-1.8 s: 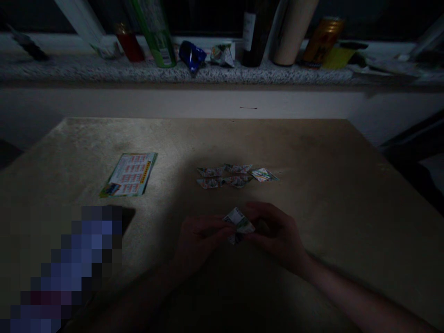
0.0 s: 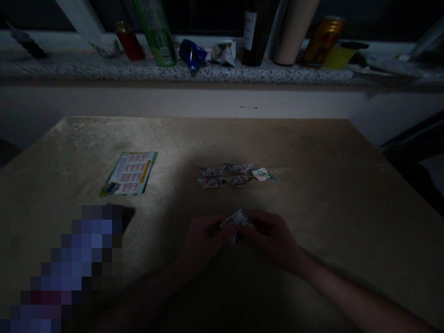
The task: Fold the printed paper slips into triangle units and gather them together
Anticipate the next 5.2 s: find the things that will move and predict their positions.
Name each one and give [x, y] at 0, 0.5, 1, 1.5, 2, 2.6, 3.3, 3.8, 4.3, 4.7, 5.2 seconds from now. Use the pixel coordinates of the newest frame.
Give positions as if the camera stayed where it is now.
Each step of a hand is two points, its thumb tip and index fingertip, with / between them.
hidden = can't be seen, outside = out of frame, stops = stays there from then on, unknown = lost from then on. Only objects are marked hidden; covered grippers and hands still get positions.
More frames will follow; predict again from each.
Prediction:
folded printed paper slip: [237, 224] [240, 229] [240, 230] [237, 233] [238, 235] [231, 232] [239, 234] [244, 237] [243, 247] [241, 252] [234, 238]
left hand: [236, 225]/[234, 235] [235, 226]/[229, 240] [233, 226]/[229, 243] [240, 231]/[236, 244] [236, 228]/[241, 245] [237, 229]/[236, 240] [232, 226]/[234, 245] [236, 229]/[239, 246] [239, 232]/[245, 252] [246, 244]/[244, 259] [233, 229]/[234, 243]
right hand: [238, 230]/[235, 228] [241, 225]/[243, 232] [241, 226]/[240, 235] [241, 229]/[242, 243] [241, 230]/[241, 248] [242, 229]/[251, 249] [242, 227]/[239, 242] [239, 236]/[248, 252] [241, 227]/[250, 246] [240, 230]/[250, 248] [238, 232]/[242, 250]

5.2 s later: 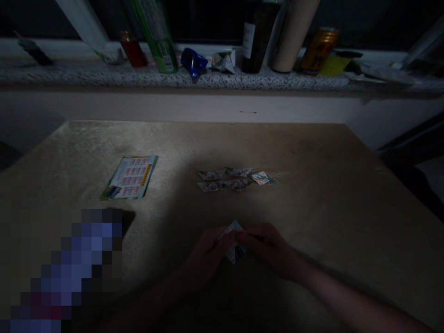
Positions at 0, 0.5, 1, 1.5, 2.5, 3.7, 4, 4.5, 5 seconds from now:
folded printed paper slip: [234, 241] [236, 235] [241, 236] [240, 234] [235, 226] [241, 224] [241, 224] [246, 231] [238, 237]
left hand: [233, 233]/[234, 247] [229, 224]/[233, 240] [233, 228]/[237, 240] [233, 229]/[238, 242] [226, 218]/[224, 241] [228, 220]/[229, 233] [228, 223]/[228, 236] [238, 235]/[241, 238] [253, 263]/[243, 231]
right hand: [238, 236]/[242, 254] [242, 228]/[255, 249] [236, 238]/[242, 254] [238, 230]/[243, 253] [248, 221]/[244, 214] [242, 230]/[247, 213] [243, 226]/[243, 234] [249, 237]/[256, 246] [240, 250]/[245, 249]

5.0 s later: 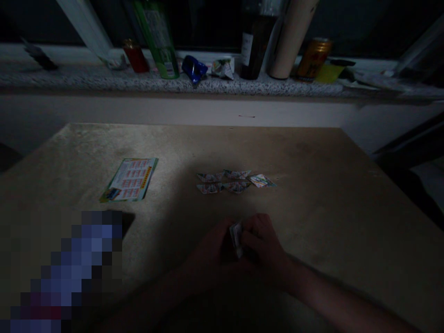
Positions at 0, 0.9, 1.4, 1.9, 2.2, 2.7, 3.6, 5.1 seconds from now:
folded printed paper slip: [237, 239] [237, 228] [234, 231] [231, 235] [232, 232] [236, 234] [234, 229] [242, 230]
left hand: [251, 264]/[242, 233] [231, 227]/[232, 236] [233, 226]/[235, 230] [230, 223]/[233, 229] [232, 225]/[234, 235] [236, 231]/[237, 245] [237, 234]/[235, 251] [231, 231]/[227, 255]
right hand: [239, 251]/[243, 251] [245, 230]/[250, 226] [245, 229]/[243, 229] [235, 256]/[226, 245] [237, 253]/[227, 249] [238, 245]/[246, 243] [240, 230]/[245, 224] [237, 232]/[241, 246]

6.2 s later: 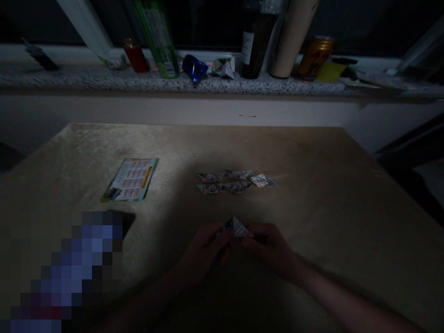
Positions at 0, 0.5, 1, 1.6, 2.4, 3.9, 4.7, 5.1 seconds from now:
folded printed paper slip: [234, 228] [234, 226] [244, 228] [245, 228] [245, 234] [234, 230] [231, 226] [235, 229]
left hand: [233, 226]/[229, 249] [234, 227]/[228, 249] [235, 230]/[230, 255] [233, 232]/[229, 252] [235, 238]/[230, 254] [241, 236]/[232, 252] [237, 232]/[235, 238] [235, 242]/[241, 213]
right hand: [239, 240]/[246, 251] [245, 229]/[257, 248] [240, 232]/[239, 250] [243, 230]/[239, 245] [245, 223]/[246, 239] [241, 228]/[247, 250] [239, 230]/[244, 247] [242, 230]/[253, 247]

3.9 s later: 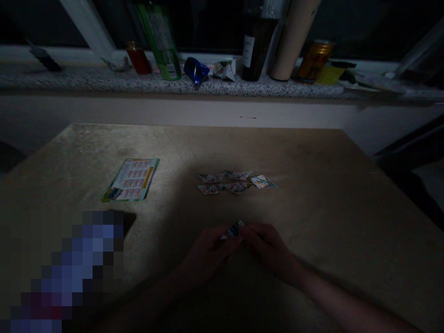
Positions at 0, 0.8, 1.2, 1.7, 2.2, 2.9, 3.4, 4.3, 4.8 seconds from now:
folded printed paper slip: [234, 230] [231, 227] [235, 229] [242, 229] [236, 226] [239, 226] [237, 230] [232, 225] [232, 222]
left hand: [241, 236]/[232, 253] [237, 232]/[235, 239] [235, 242]/[241, 213] [235, 239]/[240, 219] [236, 239]/[238, 216] [240, 241]/[244, 220] [235, 239]/[242, 215] [228, 226]/[235, 225] [238, 231]/[239, 221]
right hand: [241, 228]/[247, 250] [239, 230]/[244, 248] [242, 230]/[253, 248] [239, 234]/[243, 249] [239, 239]/[238, 219] [241, 235]/[239, 221] [243, 232]/[236, 216] [247, 235]/[233, 222] [245, 237]/[230, 226]

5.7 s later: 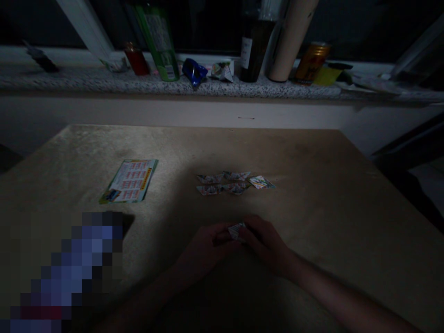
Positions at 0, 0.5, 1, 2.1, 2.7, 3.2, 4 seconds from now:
folded printed paper slip: [237, 231] [239, 236] [240, 238] [236, 233] [234, 224] [232, 232] [235, 240]
left hand: [242, 244]/[246, 231] [243, 246]/[246, 264] [245, 254]/[241, 285] [237, 236]/[237, 261] [227, 223]/[228, 240] [233, 228]/[231, 247] [245, 249]/[234, 272]
right hand: [240, 230]/[246, 240] [241, 227]/[249, 243] [236, 238]/[241, 262] [236, 222]/[240, 249] [233, 233]/[240, 255] [238, 228]/[237, 247] [236, 228]/[241, 244]

